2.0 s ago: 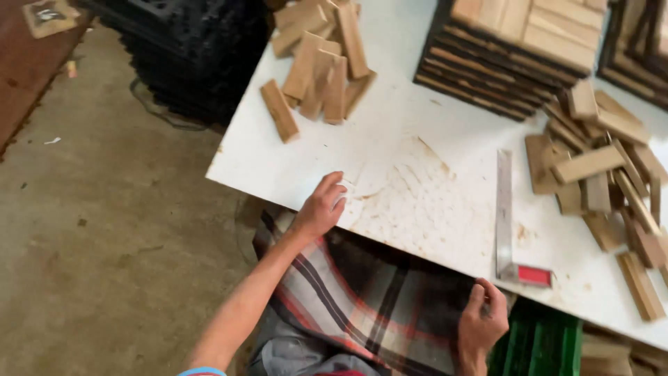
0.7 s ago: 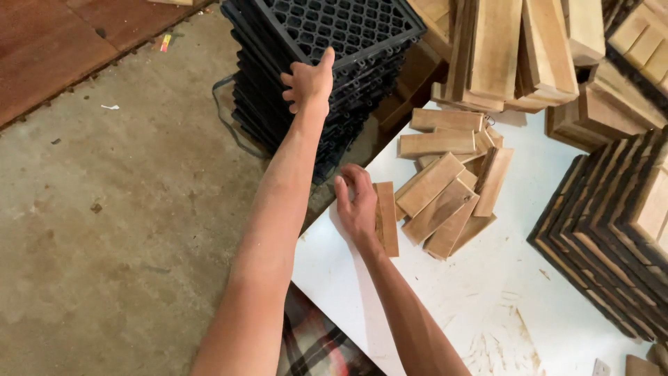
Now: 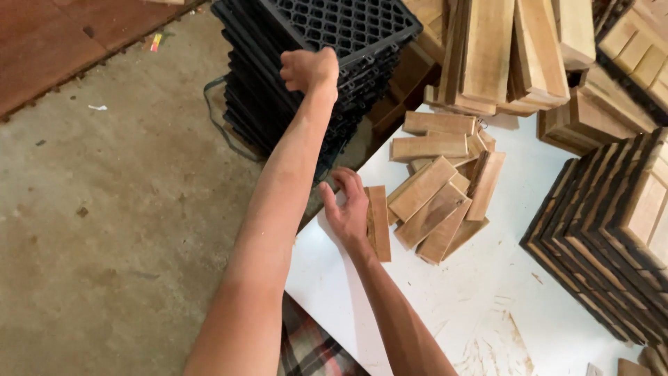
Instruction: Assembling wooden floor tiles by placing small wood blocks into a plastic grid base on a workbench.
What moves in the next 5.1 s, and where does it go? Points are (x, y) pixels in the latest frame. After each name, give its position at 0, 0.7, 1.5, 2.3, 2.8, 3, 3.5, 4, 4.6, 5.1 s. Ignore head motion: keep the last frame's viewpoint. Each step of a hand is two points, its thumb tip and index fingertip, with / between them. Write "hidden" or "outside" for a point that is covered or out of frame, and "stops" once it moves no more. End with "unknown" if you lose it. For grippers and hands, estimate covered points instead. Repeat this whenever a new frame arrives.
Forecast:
small stack of black plastic grids: (334, 13) (336, 19) (319, 251) outside (347, 262) (341, 292) (315, 331) (349, 245) (349, 238) (340, 236)
brown wood block: (378, 223) (378, 223) (378, 223) (378, 223) (362, 184) (365, 201) hidden hidden hidden hidden
left hand: (323, 59)/(299, 57) (316, 46)/(307, 56) (235, 355)/(227, 288) outside/(258, 348) (280, 234)/(263, 226) (276, 289)/(243, 266) outside (330, 333)/(315, 331) (330, 352)/(318, 346) (333, 345)/(336, 367)
right hand: (323, 184)/(330, 177) (326, 180)/(335, 168) (402, 307)/(408, 275) outside (405, 351)/(418, 340) outside/(421, 364) (398, 310)/(411, 290) (403, 279)/(420, 251) (406, 325)/(436, 305) (434, 359)/(468, 330)

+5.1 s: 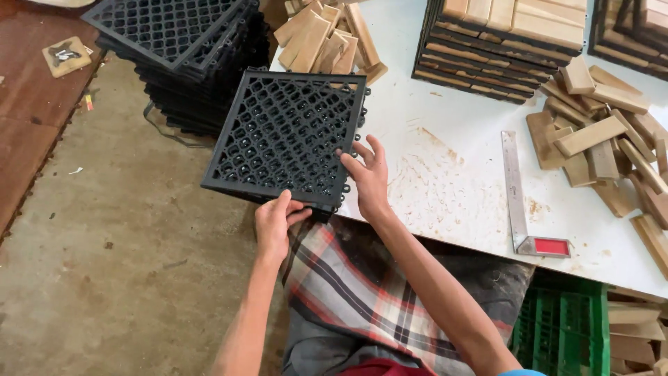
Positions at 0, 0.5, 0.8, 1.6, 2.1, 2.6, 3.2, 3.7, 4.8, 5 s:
black plastic grid base: (286, 136) (360, 124) (424, 175) (431, 170) stops
gray-brown wood block: (602, 162) (602, 162) (602, 162) (602, 162) (602, 162) (602, 162) (617, 161) (621, 213) (452, 203) (448, 202)
left hand: (286, 192)/(298, 207) (318, 199)/(313, 222) (372, 178)/(360, 192) (387, 183)/(378, 162) (402, 196)/(396, 181) (401, 197)/(404, 182) (503, 218)/(506, 187) (512, 213)/(514, 186) (433, 193)/(437, 203) (420, 184)/(431, 201)
right hand: (343, 158)/(370, 137) (495, 176)/(477, 160) (493, 221)/(489, 218) (488, 222)/(504, 210) (561, 299)/(582, 292) (558, 354)/(563, 353) (588, 169)/(626, 159) (601, 242)/(642, 232) (496, 207)/(480, 199) (494, 208)/(474, 200)

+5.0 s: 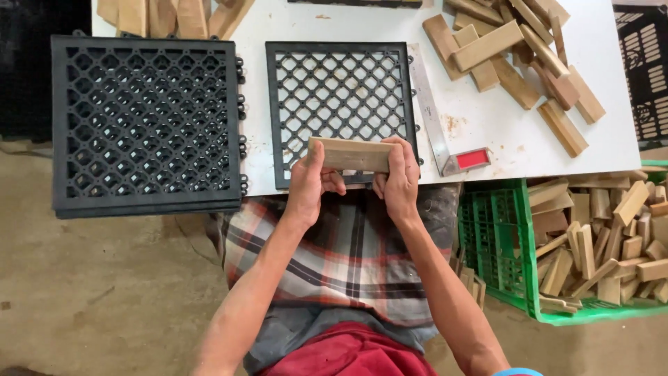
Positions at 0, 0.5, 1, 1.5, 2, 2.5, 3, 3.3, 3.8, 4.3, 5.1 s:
gray-brown wood block: (353, 155) (326, 161) (311, 172) (312, 177) (314, 179) (309, 173) stops
tan wood block: (444, 46) (444, 46) (444, 46) (444, 46) (444, 46) (444, 46) (429, 76) (379, 145) (351, 147) (316, 144) (314, 157)
light wood block: (487, 45) (487, 45) (487, 45) (487, 45) (490, 50) (508, 81) stops
left hand: (317, 142)/(338, 157) (282, 160)/(283, 154) (286, 187)/(272, 155) (308, 196)/(296, 167) (308, 195)/(299, 169) (340, 178)/(317, 150) (366, 164)/(345, 133) (352, 131)/(357, 126) (309, 136)/(322, 129) (277, 150)/(276, 137) (310, 159)/(303, 150)
right hand: (401, 146)/(381, 142) (363, 151)/(354, 148) (322, 182)/(342, 148) (376, 156)/(389, 131) (433, 68)/(447, 72) (486, 102)/(500, 86) (462, 86)/(444, 100) (424, 120)/(404, 130) (391, 126)/(378, 133) (343, 141)/(347, 125) (341, 159)/(341, 143)

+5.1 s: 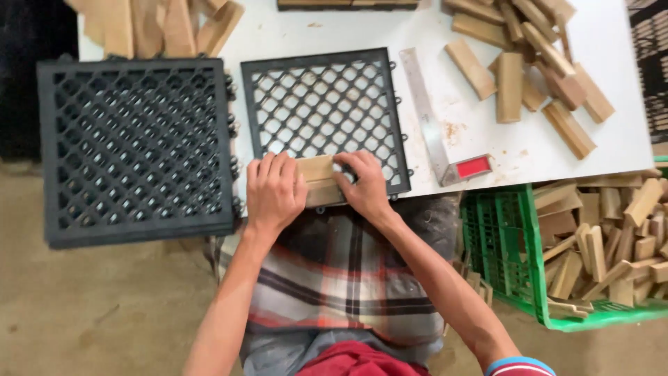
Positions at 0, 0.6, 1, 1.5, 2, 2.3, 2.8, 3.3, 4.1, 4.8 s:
tan wood block: (308, 170) (298, 161) stops
pale wood block: (471, 68) (464, 78) (408, 119) (354, 157) (347, 176) (354, 175) (256, 169) outside hidden hidden
light wood block: (508, 87) (508, 87) (508, 87) (508, 87) (508, 87) (508, 87) (508, 87) (508, 87) (510, 83) (347, 174)
left hand: (302, 175)/(294, 166) (341, 190)/(316, 152) (346, 163)/(334, 142) (316, 145)/(330, 141) (325, 156)/(323, 144) (347, 167)/(339, 151) (282, 187)/(261, 161) (233, 151)/(249, 156) (347, 174)/(331, 147) (305, 158)/(317, 156)
right hand: (334, 173)/(334, 156) (462, 104)/(478, 88) (443, 129)/(426, 125) (377, 185)/(375, 162) (376, 181)/(377, 172) (363, 176)/(357, 166) (268, 166)/(264, 158) (267, 137)/(265, 103) (491, 98)/(520, 90) (368, 171)/(364, 156)

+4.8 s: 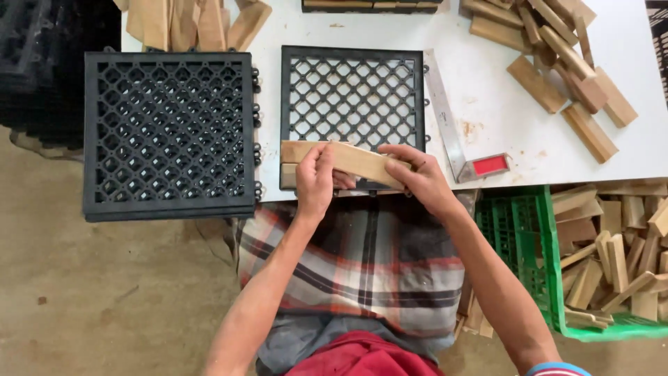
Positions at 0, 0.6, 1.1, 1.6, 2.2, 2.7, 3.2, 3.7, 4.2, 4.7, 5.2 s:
light wood block: (367, 165) (340, 144) (320, 129) stops
honey-colored wood block: (568, 53) (568, 53) (568, 53) (568, 53) (568, 53) (570, 54) (407, 143) (366, 164) (402, 173) (391, 178) (389, 178)
left hand: (327, 147)/(339, 147) (301, 137)/(304, 130) (286, 134)/(293, 132) (277, 141)/(284, 126) (354, 147)/(343, 123) (358, 151)/(344, 123) (366, 158)/(361, 133) (334, 153)/(347, 150) (348, 156)/(354, 156) (350, 161)/(342, 142) (356, 176)/(342, 144)
right hand: (388, 163)/(384, 149) (373, 150)/(376, 133) (359, 132)/(355, 117) (355, 136)/(353, 117) (382, 127)/(381, 110) (560, 66)/(572, 69) (411, 169)/(421, 130) (360, 203)/(368, 153) (439, 165)/(435, 152) (373, 189)/(384, 163) (370, 189)/(386, 163)

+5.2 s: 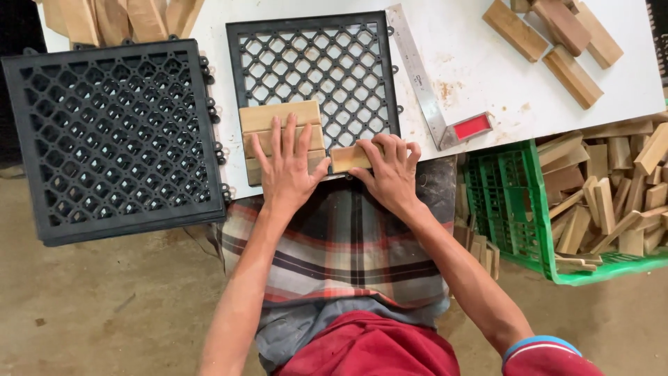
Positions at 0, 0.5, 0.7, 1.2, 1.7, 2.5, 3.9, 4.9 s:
brown wood block: (515, 30) (515, 30) (515, 30) (497, 33) (401, 125) (372, 124) (357, 136) (363, 136)
golden wood block: (572, 77) (572, 77) (572, 77) (572, 77) (572, 77) (572, 77) (572, 77) (480, 99)
left hand: (330, 160)/(310, 127) (328, 158)/(308, 127) (331, 159)/(312, 127) (326, 163)/(312, 128) (353, 134)/(339, 116) (344, 130)/(341, 126) (316, 136)/(316, 127) (326, 143)/(319, 128)
right hand: (347, 171)/(360, 141) (380, 168)/(381, 141) (445, 122)/(455, 101) (494, 61)/(511, 42) (438, 119)/(420, 127) (412, 140)/(431, 97) (343, 186)/(350, 124) (472, 122)/(493, 102)

